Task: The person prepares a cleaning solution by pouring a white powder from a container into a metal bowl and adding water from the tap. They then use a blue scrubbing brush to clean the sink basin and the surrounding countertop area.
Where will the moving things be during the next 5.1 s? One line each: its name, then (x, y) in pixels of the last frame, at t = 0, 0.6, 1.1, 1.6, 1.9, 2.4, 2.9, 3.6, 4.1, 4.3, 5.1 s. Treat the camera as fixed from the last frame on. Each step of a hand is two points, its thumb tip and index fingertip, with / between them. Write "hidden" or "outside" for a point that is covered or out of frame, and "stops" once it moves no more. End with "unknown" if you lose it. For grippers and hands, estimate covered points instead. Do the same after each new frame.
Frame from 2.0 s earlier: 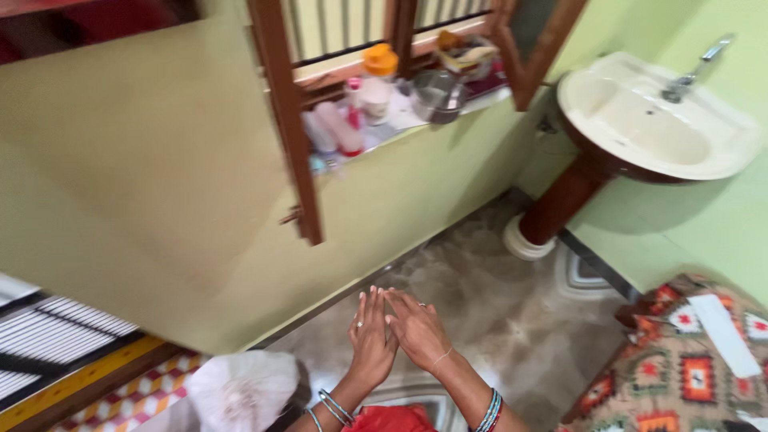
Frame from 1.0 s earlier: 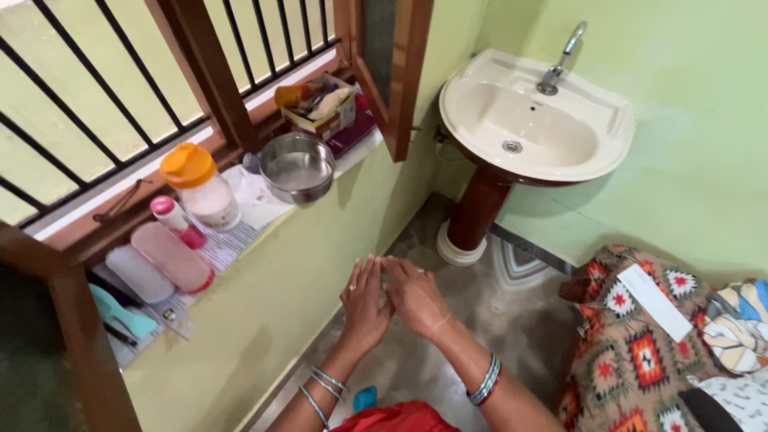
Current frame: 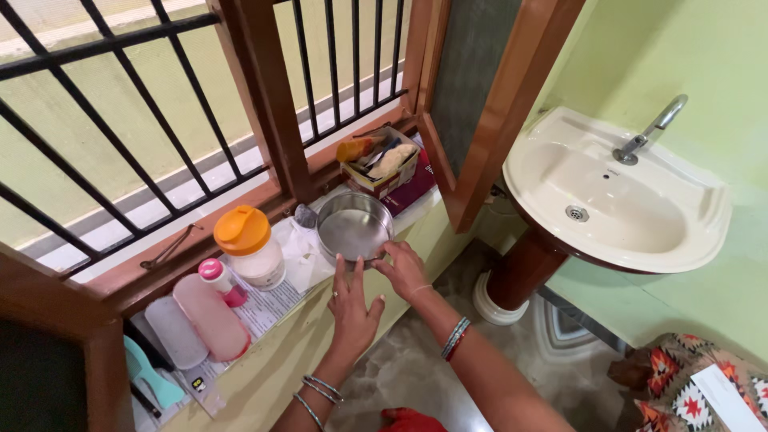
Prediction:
steel bowl: (354, 228) (417, 270) (528, 309) (634, 246) (646, 205) (586, 210) (569, 215) (581, 220) stops
left hand: (382, 299)/(357, 258) (406, 311)/(377, 276) (499, 322)/(478, 303) (598, 260)/(569, 243) (588, 240)/(582, 230) (584, 245)/(575, 224) (584, 250)/(570, 229) (634, 275)/(635, 238) (633, 296)/(645, 260) (619, 308)/(630, 275) (629, 411)/(652, 366)
right hand: (374, 264)/(381, 256) (438, 314)/(443, 300) (554, 343)/(558, 333) (658, 282)/(659, 273) (652, 235)/(660, 233) (589, 231)/(597, 231) (577, 241)/(579, 239) (658, 265)/(656, 248) (648, 293)/(653, 269) (628, 310)/(636, 286) (645, 400)/(661, 374)

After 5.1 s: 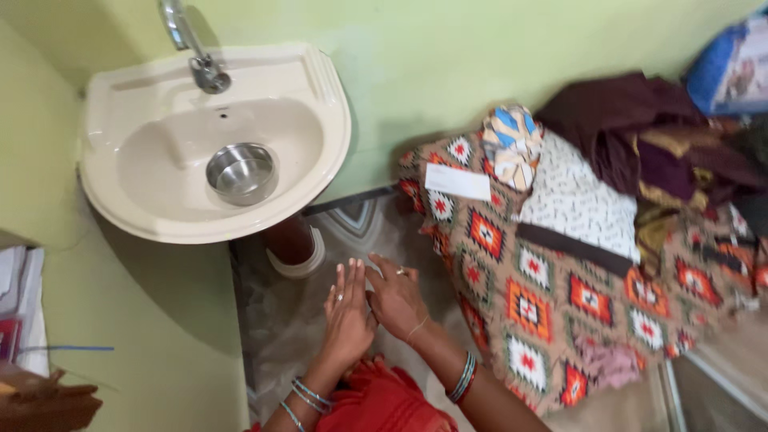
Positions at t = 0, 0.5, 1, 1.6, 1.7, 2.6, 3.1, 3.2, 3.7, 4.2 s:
powder bottle with orange lid: outside outside outside outside outside outside outside (144, 427) (225, 305) (234, 180)
left hand: (373, 311)/(357, 264) (334, 329)/(302, 286) (214, 399)/(149, 380) outside outside outside outside outside/(71, 420) (197, 316)/(154, 284) (214, 171)/(187, 130)
right hand: (373, 294)/(365, 266) (327, 312)/(311, 282) (197, 384)/(167, 369) outside outside outside outside/(73, 431) outside/(103, 408) (225, 355)/(227, 295) (233, 214)/(224, 158)

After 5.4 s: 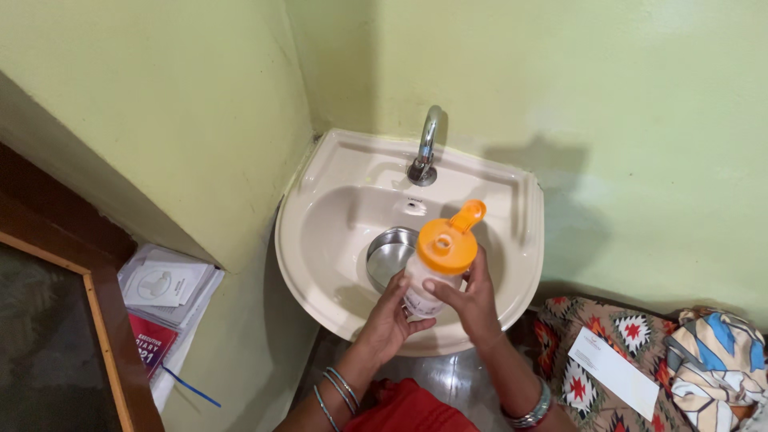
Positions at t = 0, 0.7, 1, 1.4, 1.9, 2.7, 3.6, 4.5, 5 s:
powder bottle with orange lid: (438, 264) (463, 240) (465, 239) (458, 242) (464, 241) (458, 225) (459, 250) (421, 282) (422, 287)
left hand: (401, 279)/(412, 267) (372, 279)/(382, 269) (351, 283)/(363, 275) (364, 286)/(372, 276) (364, 288)/(373, 278) (358, 291)/(369, 282) (364, 293)/(376, 284) (436, 325)/(407, 273) (441, 328)/(409, 275)
right hand: (428, 285)/(455, 238) (459, 273)/(468, 217) (466, 259)/(452, 211) (465, 259)/(445, 215) (471, 259)/(456, 214) (454, 253)/(466, 204) (446, 270)/(466, 221) (428, 295)/(444, 241) (412, 290)/(410, 252)

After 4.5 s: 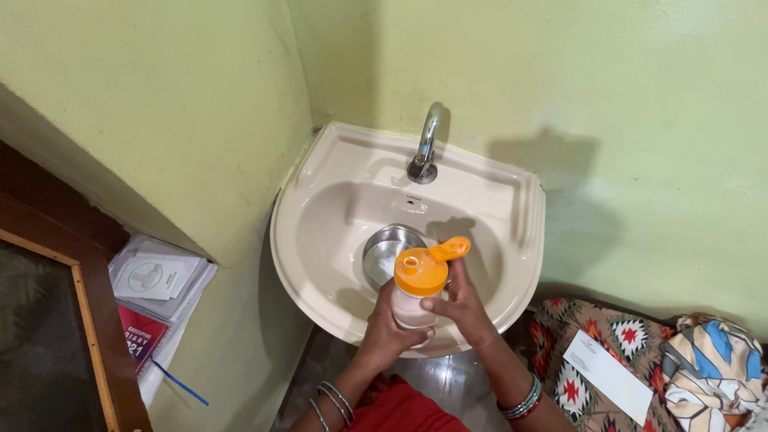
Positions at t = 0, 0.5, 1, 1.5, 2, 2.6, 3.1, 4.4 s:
powder bottle with orange lid: (418, 287) (418, 293) (414, 289) (414, 294) (409, 299) (410, 304) (401, 333) outside
left hand: (431, 332)/(404, 276) (436, 335)/(406, 278) (431, 334)/(405, 279) (430, 339)/(405, 284) (430, 339)/(405, 284) (424, 346)/(397, 289) (415, 381)/(390, 318) outside
right hand: (423, 302)/(443, 244) (406, 297)/(406, 258) (404, 293)/(404, 259) (403, 303)/(413, 251) (398, 309)/(397, 269) (404, 336)/(426, 264) (394, 368)/(415, 291) outside

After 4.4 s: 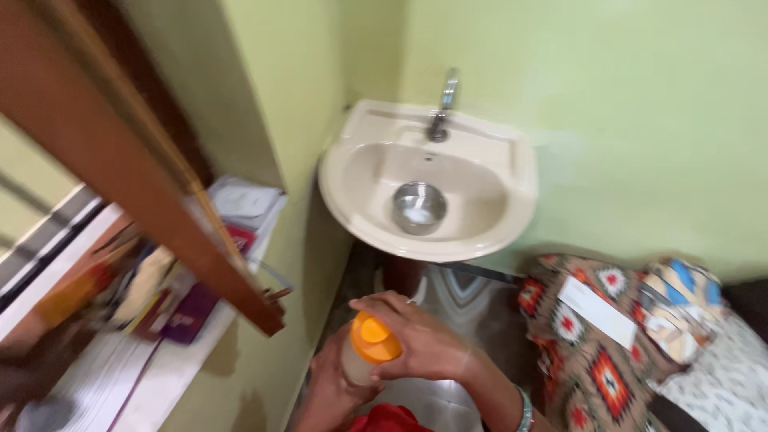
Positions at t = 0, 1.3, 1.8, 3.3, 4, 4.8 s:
powder bottle with orange lid: (368, 348) outside outside hidden hidden hidden
left hand: (381, 379)/(354, 321) outside outside (428, 319)/(429, 302) (416, 266)/(416, 246) (415, 223)/(400, 213)
right hand: (378, 381)/(355, 303) outside/(112, 430) outside/(137, 428) (431, 321)/(423, 290) (422, 265)/(415, 239) (444, 237)/(436, 218)

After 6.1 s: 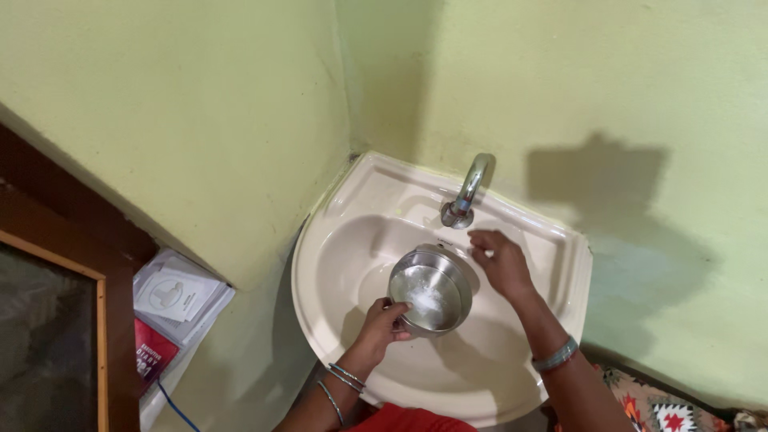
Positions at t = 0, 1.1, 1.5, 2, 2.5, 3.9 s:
left hand: (407, 305)/(402, 305) (402, 309)/(393, 308) (396, 306)/(388, 306) (405, 306)/(398, 305) (409, 305)/(403, 304) (418, 318)/(413, 312)
right hand: (472, 250)/(471, 234) (449, 204)/(454, 198) (457, 217)/(458, 207) (461, 223)/(459, 212) (457, 210)/(456, 205) (438, 205)/(438, 201)

